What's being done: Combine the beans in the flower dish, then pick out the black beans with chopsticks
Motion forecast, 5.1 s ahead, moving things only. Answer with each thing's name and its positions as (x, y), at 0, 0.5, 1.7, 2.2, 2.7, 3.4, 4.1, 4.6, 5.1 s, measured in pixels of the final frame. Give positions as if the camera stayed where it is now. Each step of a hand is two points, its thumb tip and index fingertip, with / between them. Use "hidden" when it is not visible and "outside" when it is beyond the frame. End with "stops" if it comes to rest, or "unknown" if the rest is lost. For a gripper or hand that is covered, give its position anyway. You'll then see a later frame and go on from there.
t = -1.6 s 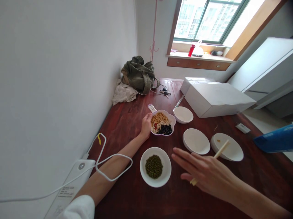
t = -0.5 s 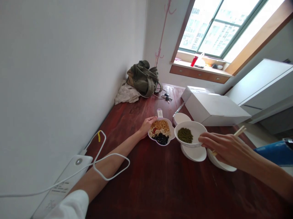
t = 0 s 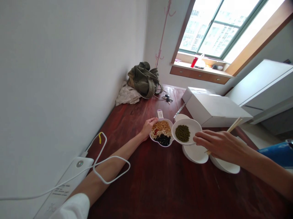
white bowl: (187, 131) (180, 128) hidden (184, 127) (183, 126) (180, 124) (177, 153) (163, 167) (160, 168)
pair of wooden chopsticks: (223, 136) (213, 125) hidden (210, 115) (207, 115) (193, 113) (213, 144) (200, 165) (194, 164)
green mung beans: (182, 133) (177, 130) hidden (180, 131) (175, 133) (173, 132) stops
right hand: (208, 140)/(196, 141) (196, 135)/(189, 135) unknown

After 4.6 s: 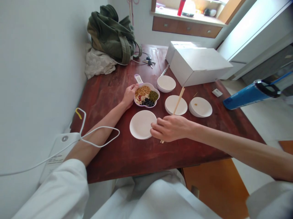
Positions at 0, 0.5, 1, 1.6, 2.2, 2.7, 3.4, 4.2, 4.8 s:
pair of wooden chopsticks: (174, 115) (171, 117) (197, 115) (192, 103) (194, 104) (199, 108) (193, 108) (192, 111) (191, 112)
right hand: (154, 131)/(157, 131) (156, 131)/(157, 132) (180, 137)/(176, 126) (214, 117)/(194, 109) (218, 99)/(202, 106) (228, 96)/(207, 109) (199, 99)/(192, 106) (195, 104)/(185, 111) (194, 107)/(184, 114)

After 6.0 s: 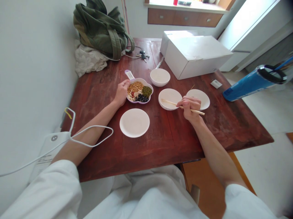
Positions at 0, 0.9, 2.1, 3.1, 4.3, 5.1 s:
right hand: (185, 102)/(177, 109) (184, 103)/(177, 110) (184, 104)/(176, 110) (183, 104)/(176, 110) (181, 105)/(176, 113) (177, 107)/(173, 114)

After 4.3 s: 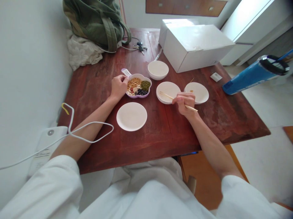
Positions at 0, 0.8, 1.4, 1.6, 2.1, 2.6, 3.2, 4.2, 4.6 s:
white bowl: (132, 117) (132, 117) (132, 117) (132, 117) (132, 117) (127, 106) (115, 100) (112, 97) (112, 97)
white bowl: (168, 92) (168, 92) (168, 92) (168, 92) (168, 92) (166, 96) (152, 108) stops
pair of wooden chopsticks: (179, 102) (177, 102) (191, 93) (187, 85) (171, 87) (172, 85) (161, 95) (165, 91) (165, 92)
right hand: (178, 97)/(174, 107) (174, 100)/(171, 108) (197, 93)/(180, 94) (190, 90)/(181, 85) (160, 100)/(166, 88) (159, 107)/(166, 87) (155, 126)/(159, 98) (170, 101)/(162, 94) (162, 98)/(161, 92)

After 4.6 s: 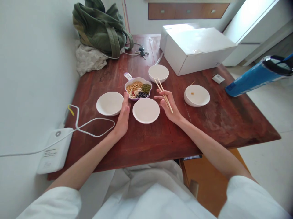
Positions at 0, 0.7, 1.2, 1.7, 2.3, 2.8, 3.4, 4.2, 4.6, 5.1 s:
purple flower-shaped dish: (138, 88) (139, 88) (142, 87) (144, 87) (143, 84) (141, 82) (144, 98) (147, 100) (147, 105) (149, 109)
pair of wooden chopsticks: (164, 96) (166, 94) (170, 92) (169, 92) (169, 92) (170, 92) (176, 90) (175, 92) (173, 92) (172, 93)
green mung beans: (146, 88) (146, 88) (150, 86) (152, 87) (150, 82) (150, 81) (155, 98) (159, 99) (159, 101) (159, 102)
left hand: (127, 107)/(127, 92) (134, 92)/(133, 87) (137, 94)/(132, 86) (139, 94)/(135, 85) (137, 93)/(129, 82) (133, 90)/(127, 79) (132, 109)/(134, 94) (136, 109)/(138, 94) (134, 105)/(140, 100) (133, 106)/(143, 103)
right hand: (161, 101)/(161, 95) (160, 102)/(162, 92) (162, 98)/(165, 90) (162, 99)/(164, 91) (163, 98)/(165, 90) (164, 97)/(166, 90) (177, 95)/(170, 91) (166, 100)/(170, 95) stops

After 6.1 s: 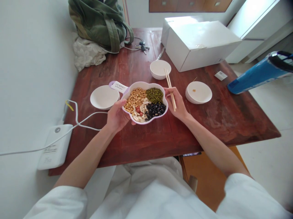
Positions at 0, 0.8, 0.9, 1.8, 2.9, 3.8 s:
purple flower-shaped dish: (145, 103) (137, 97) (136, 98) (141, 107) (143, 101) (144, 100)
pair of wooden chopsticks: (170, 89) (166, 110) (166, 111) (162, 95) (165, 93) (170, 89)
green mung beans: (155, 95) (147, 90) (146, 91) (151, 105) (153, 102) (155, 101)
right hand: (162, 100)/(165, 96) (158, 113)/(160, 109) (156, 115)/(159, 111) (157, 121)/(158, 97) (156, 118)/(160, 95) (156, 116)/(165, 96)

